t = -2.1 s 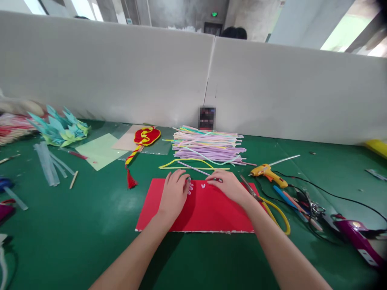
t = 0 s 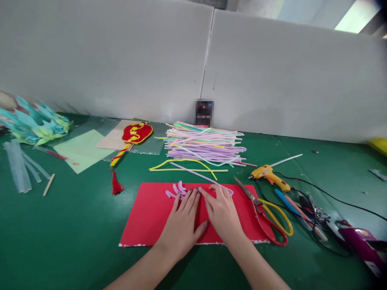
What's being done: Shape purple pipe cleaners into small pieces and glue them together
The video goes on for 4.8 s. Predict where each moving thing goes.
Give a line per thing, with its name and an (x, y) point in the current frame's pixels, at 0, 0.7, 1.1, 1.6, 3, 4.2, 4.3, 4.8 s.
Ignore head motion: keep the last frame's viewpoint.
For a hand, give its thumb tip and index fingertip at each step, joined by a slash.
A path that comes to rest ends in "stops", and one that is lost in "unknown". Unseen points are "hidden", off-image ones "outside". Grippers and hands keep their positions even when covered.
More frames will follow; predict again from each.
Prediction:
small V-shaped purple pipe cleaner piece: (197, 189) (197, 189) (197, 189) (198, 190) (196, 198) (198, 202) stops
left hand: (205, 221)/(202, 195) (204, 216)/(203, 194) (199, 207)/(202, 191) (195, 200)/(199, 193) (192, 198)/(194, 198) (197, 204)/(201, 208) stops
right hand: (209, 199)/(200, 188) (209, 198)/(201, 189) (209, 195)/(203, 184) (203, 191)/(201, 191) (204, 195)/(198, 196) (202, 198)/(201, 203) stops

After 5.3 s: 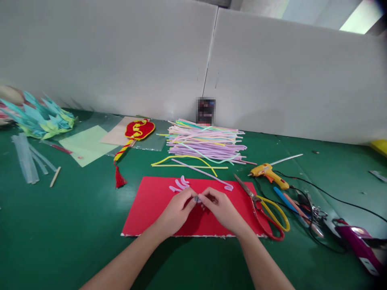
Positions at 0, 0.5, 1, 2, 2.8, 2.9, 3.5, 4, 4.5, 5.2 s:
small V-shaped purple pipe cleaner piece: (198, 199) (200, 197) (199, 196) (198, 195) (198, 184) stops
looped purple pipe cleaner shape: (180, 184) (180, 184) (180, 184) (180, 184) (178, 185) (179, 186) (183, 191) (189, 195) (194, 202) (195, 202)
left hand: (196, 197)/(198, 205) (195, 201)/(199, 201) (193, 201)/(198, 201) (196, 197)/(200, 200) (175, 183)/(175, 181) (177, 186)/(177, 181) (182, 191)/(181, 191) (189, 191)/(190, 186) (197, 194)/(196, 193) (197, 188)/(196, 195)
right hand: (202, 195)/(200, 202) (204, 192)/(201, 200) (203, 193)/(201, 201) (202, 192)/(200, 195) (203, 178)/(202, 180) (207, 176)/(205, 178) (192, 188)/(190, 185) (198, 186)/(196, 189) (208, 190)/(205, 194) (267, 217)/(267, 207)

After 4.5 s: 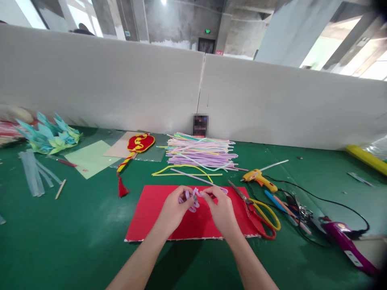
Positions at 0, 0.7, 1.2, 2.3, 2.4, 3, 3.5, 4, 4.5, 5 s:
red and yellow handled scissors: (250, 205) (250, 203) (257, 209) (213, 187) (212, 185) (224, 191) (211, 203) (211, 207) (210, 209) (209, 213)
looped purple pipe cleaner shape: (192, 200) (192, 199) (191, 195) (188, 198) (184, 196) (185, 191) (182, 180) (182, 184) (187, 194) (185, 199)
left hand: (196, 196)/(194, 195) (195, 190)/(195, 198) (192, 185)/(192, 191) (194, 197)/(197, 203) (190, 193)/(192, 198) (190, 189)/(192, 192) (186, 175)/(189, 170) (189, 177)/(185, 164) (196, 187)/(194, 174) (194, 193)/(192, 180)
right hand: (204, 192)/(202, 196) (261, 218)/(260, 210) (248, 213)/(254, 214) (202, 191)/(209, 190) (211, 190)/(214, 188) (224, 198)/(227, 195) (207, 211)/(214, 210) (208, 217)/(217, 219) (204, 218)/(219, 223) (202, 220)/(219, 229)

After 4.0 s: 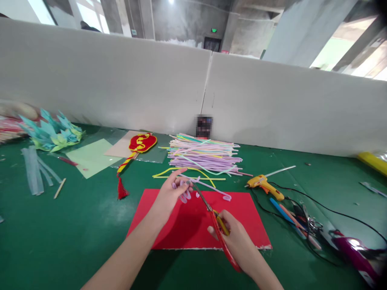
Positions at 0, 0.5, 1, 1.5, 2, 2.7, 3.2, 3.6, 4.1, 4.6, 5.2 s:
red and yellow handled scissors: (213, 215) (213, 218) (211, 223) (237, 210) (251, 206) stops
looped purple pipe cleaner shape: (184, 190) (188, 202) (186, 207) (179, 195) (176, 185) stops
short purple pipe cleaner snippet: hidden (204, 193) (201, 186) hidden hidden (204, 187) (202, 193) (202, 198) stops
left hand: (191, 183)/(187, 168) (198, 194)/(197, 179) (196, 201)/(194, 185) (183, 194)/(184, 190) (201, 175)/(202, 176) (201, 192)/(202, 194) (201, 197)/(203, 191) (203, 201)/(204, 195) (202, 202)/(201, 199) (195, 201)/(199, 199) (201, 203)/(202, 197)
right hand: (210, 227)/(220, 229) (206, 228)/(222, 234) (204, 230)/(222, 241) (240, 218)/(243, 219) (255, 212)/(256, 206) (213, 188)/(209, 195) (203, 192)/(200, 195) (204, 197)/(201, 200) stops

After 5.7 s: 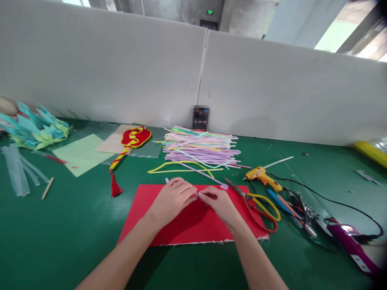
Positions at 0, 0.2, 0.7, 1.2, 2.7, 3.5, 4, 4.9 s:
left hand: (195, 197)/(196, 195) (196, 197)/(196, 195) (194, 197)/(196, 198) (194, 190)/(196, 191) (192, 187)/(197, 187) (193, 187)/(196, 190) (192, 190)/(196, 190) (193, 192)/(196, 194)

